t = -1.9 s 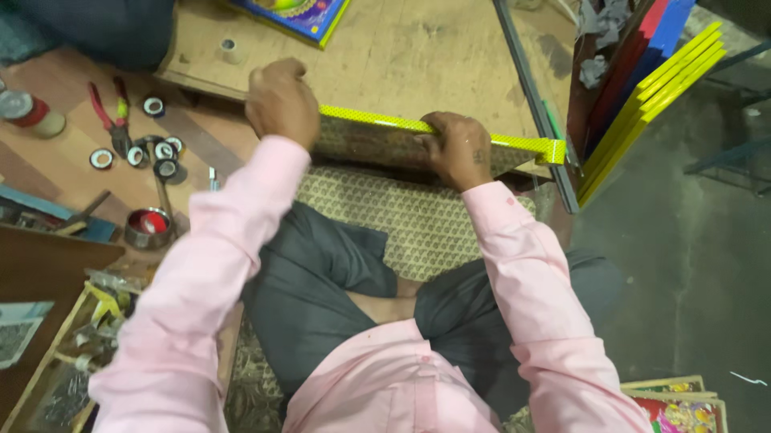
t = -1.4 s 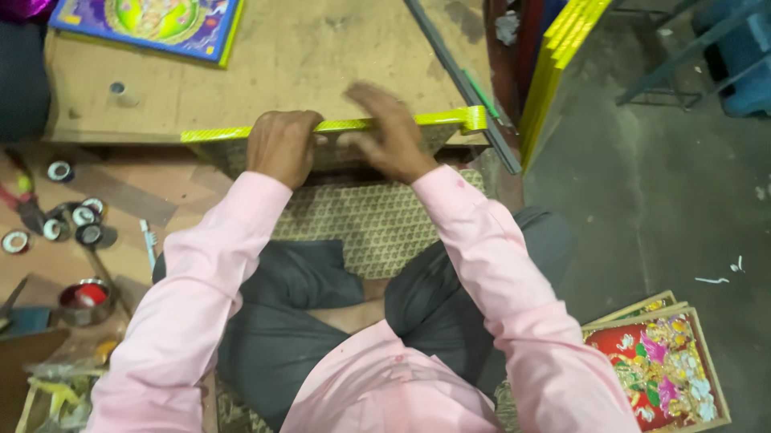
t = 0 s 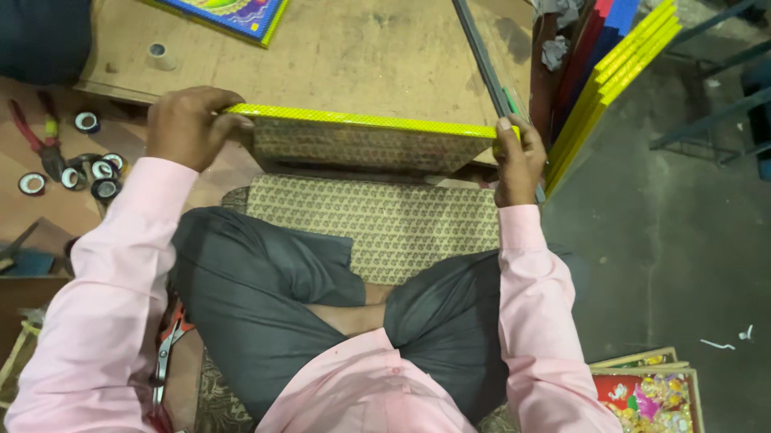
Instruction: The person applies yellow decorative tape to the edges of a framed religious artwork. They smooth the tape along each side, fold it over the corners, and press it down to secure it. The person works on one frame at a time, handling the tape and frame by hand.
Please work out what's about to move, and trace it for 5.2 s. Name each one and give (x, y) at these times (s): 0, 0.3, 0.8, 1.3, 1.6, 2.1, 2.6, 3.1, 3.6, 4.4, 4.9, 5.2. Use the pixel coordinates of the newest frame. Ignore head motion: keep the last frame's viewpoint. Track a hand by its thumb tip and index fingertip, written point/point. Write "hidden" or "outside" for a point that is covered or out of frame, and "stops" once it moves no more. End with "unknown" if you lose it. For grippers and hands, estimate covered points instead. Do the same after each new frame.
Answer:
framed deity picture with yellow border: (367, 142) (362, 143) (361, 64) (370, 117) (374, 91) (370, 117) (371, 123) (370, 126) (370, 135) stops
yellow tape roll: (512, 131) (431, 194) (431, 194) (431, 194) (431, 194) (431, 185) (331, 175) (280, 162) (275, 158) (271, 150) stops
left hand: (253, 120)/(244, 103) (241, 121)/(229, 104) (282, 142)/(257, 132) (311, 160)/(316, 160) (305, 119)/(298, 125) (423, 226)/(428, 204) (339, 206)/(323, 196) (291, 186)/(277, 168) (293, 179)/(287, 168) (293, 173)/(288, 169) stops
right hand: (503, 124)/(510, 114) (427, 142)/(442, 114) (482, 86)/(488, 71) (445, 155)/(434, 160) (437, 160)/(426, 160) (443, 161)/(427, 165) (438, 162)/(428, 165) (454, 174)/(452, 162) (444, 183)/(449, 175) (447, 183)/(451, 180) stops

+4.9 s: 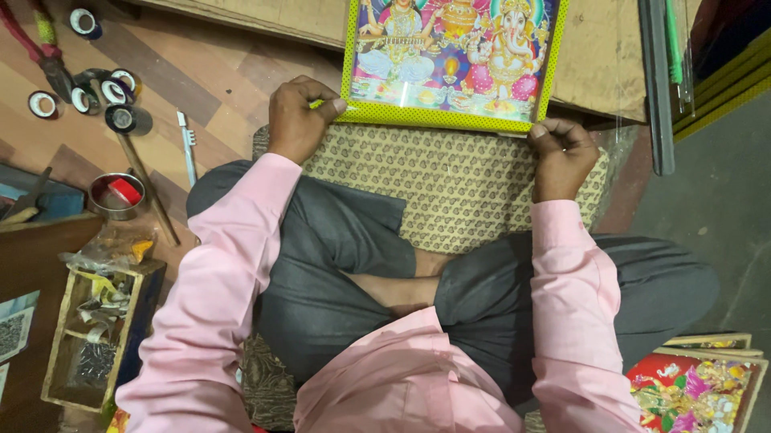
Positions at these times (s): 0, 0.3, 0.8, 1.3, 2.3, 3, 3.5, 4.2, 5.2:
framed deity picture with yellow border: (453, 55) (452, 59) (450, 60) (454, 55) (457, 24) (464, 0) stops
yellow tape roll: (318, 106) (317, 102) (326, 118) (334, 117) (334, 119) (337, 121) (347, 115) (362, 120) outside
thin clear glass strip: hidden hidden hidden hidden hidden (622, 129) (523, 140) (379, 157) hidden
left hand: (340, 105)/(333, 99) (340, 102)/(333, 99) (341, 104)/(334, 104) (352, 104)/(344, 108) (356, 106)/(352, 103) (354, 106)/(354, 104) (365, 96)/(367, 93) (376, 101)/(378, 99) (351, 27)/(332, 15)
right hand: (536, 129)/(543, 125) (536, 129)/(542, 125) (541, 122)/(547, 109) (460, 139)/(516, 93) (533, 81)/(542, 65) (618, 35)/(629, 36) (527, 83)/(535, 56) (380, 186)/(382, 154) (487, 73)/(503, 50)

